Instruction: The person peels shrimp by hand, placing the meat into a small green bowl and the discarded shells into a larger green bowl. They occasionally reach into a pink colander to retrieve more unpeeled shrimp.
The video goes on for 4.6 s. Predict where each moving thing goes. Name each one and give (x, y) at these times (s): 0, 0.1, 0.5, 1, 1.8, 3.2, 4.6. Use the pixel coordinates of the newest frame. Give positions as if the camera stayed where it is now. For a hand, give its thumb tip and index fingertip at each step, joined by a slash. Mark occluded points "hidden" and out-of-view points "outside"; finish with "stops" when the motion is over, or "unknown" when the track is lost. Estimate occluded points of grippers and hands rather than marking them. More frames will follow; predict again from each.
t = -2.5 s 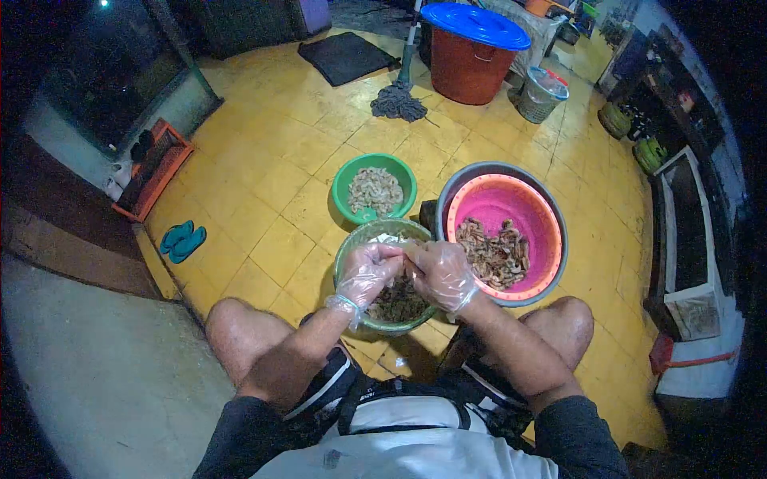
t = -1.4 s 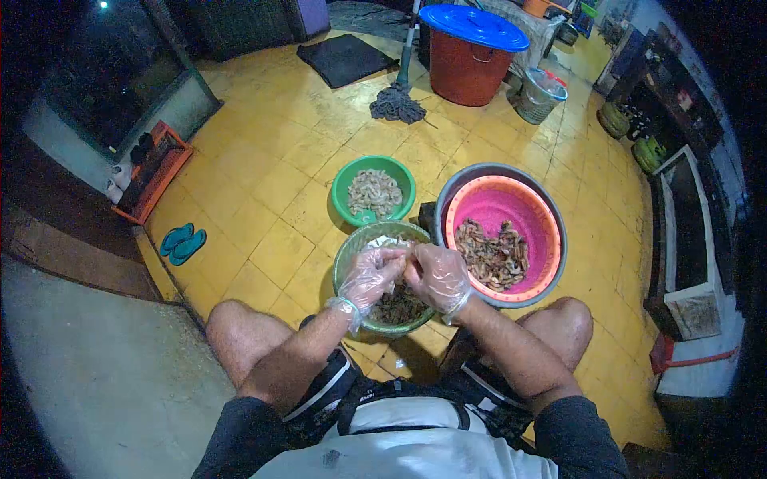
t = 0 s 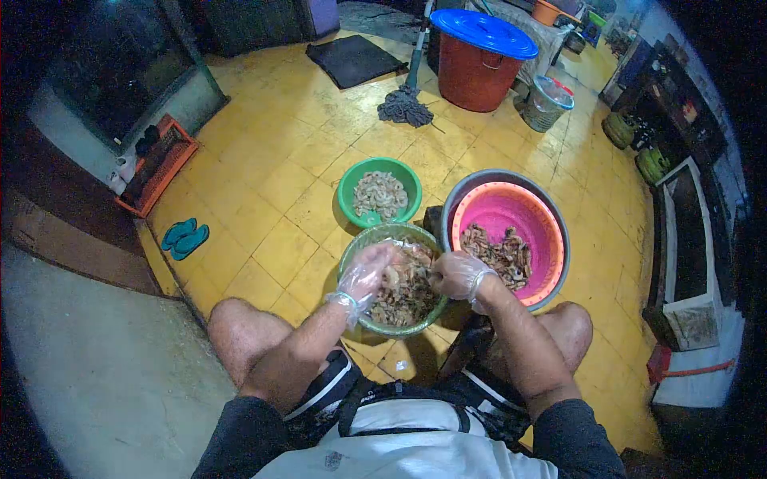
raw shrimp: (392, 275) (391, 273) (407, 261) (409, 255) stops
left hand: (394, 254)/(400, 250) (390, 253)/(394, 245) (402, 266)/(399, 240) (411, 263)/(413, 243) (411, 262)/(411, 251) (413, 266)/(416, 249) (410, 258)/(417, 257)
right hand: (434, 277)/(427, 261) (427, 262)/(421, 239) (412, 267)/(413, 253) (412, 262)/(409, 258) (417, 265)/(418, 253) (423, 255)/(424, 253) (422, 253)/(418, 247)

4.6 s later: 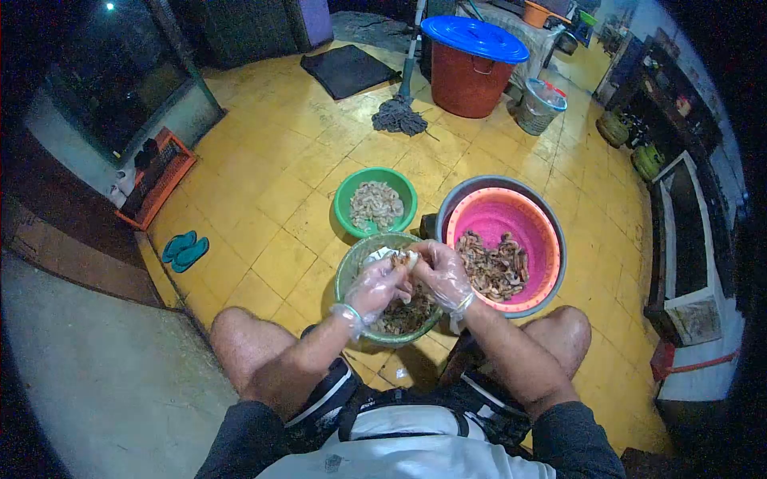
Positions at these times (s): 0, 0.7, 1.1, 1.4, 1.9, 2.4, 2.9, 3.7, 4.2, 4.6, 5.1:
raw shrimp: (407, 260) (406, 261) (402, 259) (402, 257) (398, 258) (399, 261) (419, 262) (396, 207) hidden hidden hidden
left hand: (404, 267)/(411, 266) (404, 269)/(405, 258) (401, 260)/(402, 253) (401, 261)/(400, 252) (396, 260)/(398, 253) (393, 261)/(395, 256) (378, 248)/(381, 248) (363, 241)/(359, 231) (368, 240)/(362, 229) (384, 247)/(379, 238) (379, 260)/(375, 252)
right hand: (416, 261)/(411, 256) (410, 268)/(418, 267) (421, 258)/(417, 255) (410, 263)/(409, 251) (408, 269)/(411, 266) (412, 271)/(412, 264) (423, 270)/(424, 266) (400, 207)/(401, 202) (476, 239)/(478, 231) (481, 233)/(484, 229) (473, 256)/(476, 250)

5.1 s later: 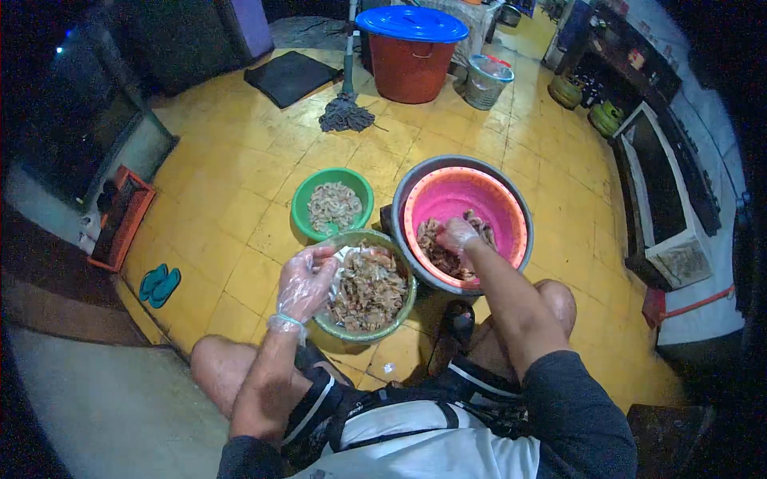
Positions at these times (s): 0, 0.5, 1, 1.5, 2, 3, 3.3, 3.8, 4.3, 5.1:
raw shrimp: hidden (437, 238) (383, 274) (359, 258) (366, 265) (358, 273) (358, 261) (364, 265) (365, 259) (368, 254)
left hand: (335, 261)/(330, 253) (341, 259)/(337, 252) (363, 264)/(368, 249) (348, 258)/(348, 249) (352, 265)/(360, 254) (332, 248)/(332, 236) (355, 264)/(353, 252) (362, 272)/(362, 260) (359, 265)/(359, 256) (347, 258)/(346, 250)
right hand: (436, 240)/(439, 233) (439, 242)/(440, 233) (389, 275)/(372, 261) (363, 269)/(359, 262) (371, 273)/(371, 268) (364, 276)/(374, 277) (368, 270)/(361, 257) (368, 272)/(376, 270) (366, 266)/(370, 261) (376, 265)/(373, 251)

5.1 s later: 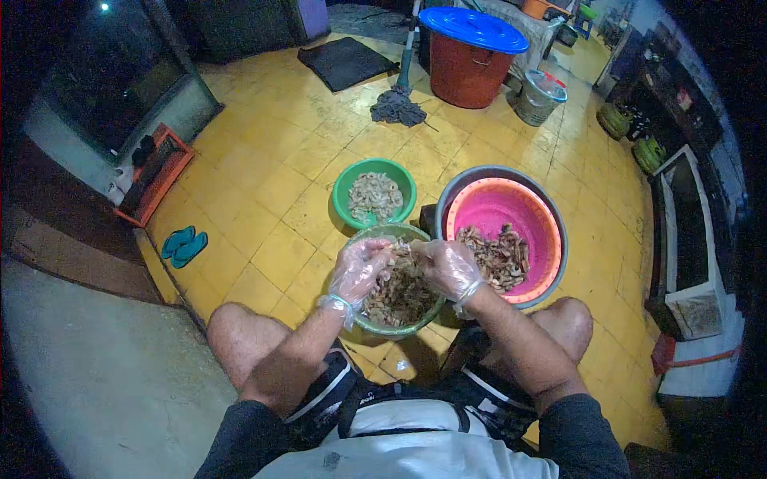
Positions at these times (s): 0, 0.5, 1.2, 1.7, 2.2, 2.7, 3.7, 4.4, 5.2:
raw shrimp: (411, 250) (406, 262) (399, 264) hidden hidden hidden hidden hidden hidden
raw shrimp: hidden hidden hidden hidden (480, 212) (416, 262) (402, 268) (408, 266) (414, 257)
left hand: (389, 250)/(389, 243) (404, 271)/(403, 263) (391, 260)/(390, 255) (366, 233)/(363, 228) (373, 235)/(373, 228) (409, 267)/(411, 255) (387, 247)/(389, 236) (407, 271)/(408, 262) (404, 265)/(402, 259)
right hand: (417, 262)/(416, 248) (410, 270)/(419, 267) (402, 271)/(402, 272) (464, 209)/(465, 210) (481, 212)/(487, 215) (418, 270)/(413, 259) (403, 270)/(406, 271) (410, 275)/(416, 270) (412, 263)/(416, 263)

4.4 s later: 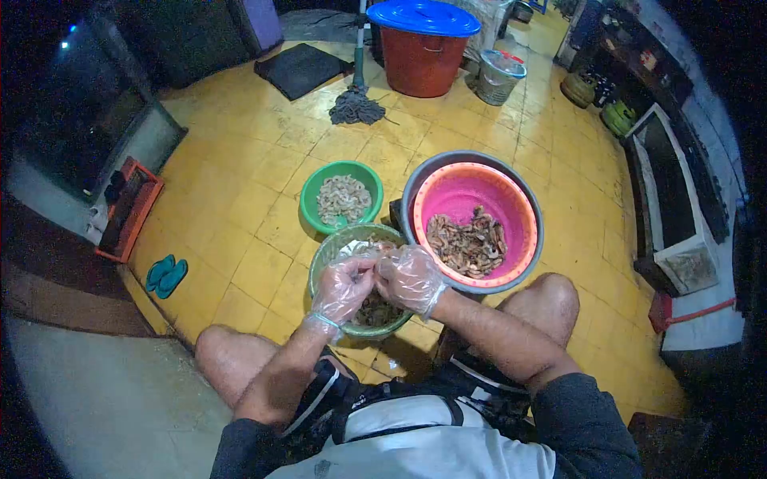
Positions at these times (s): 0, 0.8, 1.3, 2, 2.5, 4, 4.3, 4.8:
raw shrimp: (376, 266) (381, 255) (376, 263) (377, 255) (372, 255) (375, 253) (369, 261) (394, 197)
left hand: (375, 271)/(375, 262) (373, 265)/(370, 259) (375, 267)/(373, 252) (369, 262)/(363, 247) (376, 266)/(370, 246) (341, 247)/(337, 239) (369, 262)/(361, 249) (340, 241)/(338, 236)
right hand: (380, 275)/(385, 269) (380, 262)/(384, 261) (380, 264)/(384, 256) (390, 253)/(393, 249) (383, 254)/(377, 247) (384, 257)/(385, 250) (369, 269)/(367, 260) (403, 199)/(397, 194)

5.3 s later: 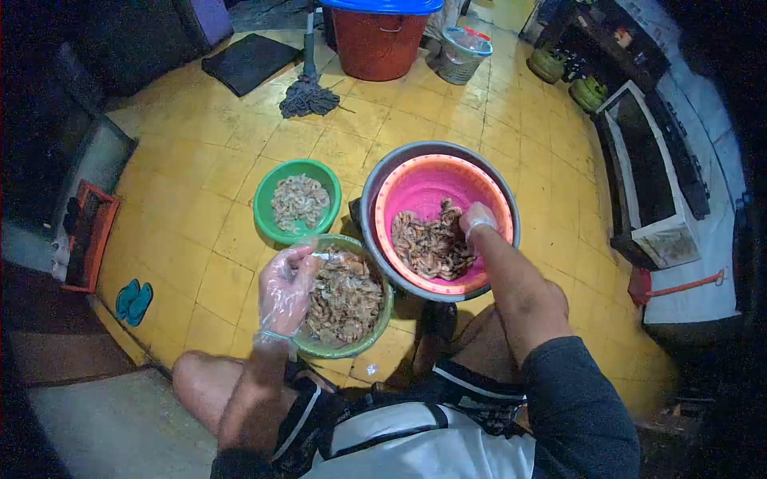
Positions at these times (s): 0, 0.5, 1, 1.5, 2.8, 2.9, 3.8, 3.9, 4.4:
raw shrimp: hidden (467, 218) (347, 271) (329, 291) (333, 292) (335, 285) (319, 300) (329, 292) (327, 286)
left hand: (312, 260)/(310, 251) (309, 268)/(306, 258) (335, 296)/(331, 273) (326, 296)/(321, 282) (299, 282)/(293, 268) (303, 283)/(297, 264) (286, 271)/(282, 258) (293, 272)/(288, 261) (325, 291)/(324, 280)
right hand: (465, 218)/(469, 216) (464, 209)/(471, 208) (356, 273)/(351, 266) (337, 300)/(336, 288) (343, 291)/(341, 283) (342, 293)/(339, 282) (329, 304)/(334, 301) (330, 301)/(337, 296) (330, 297)/(337, 289)

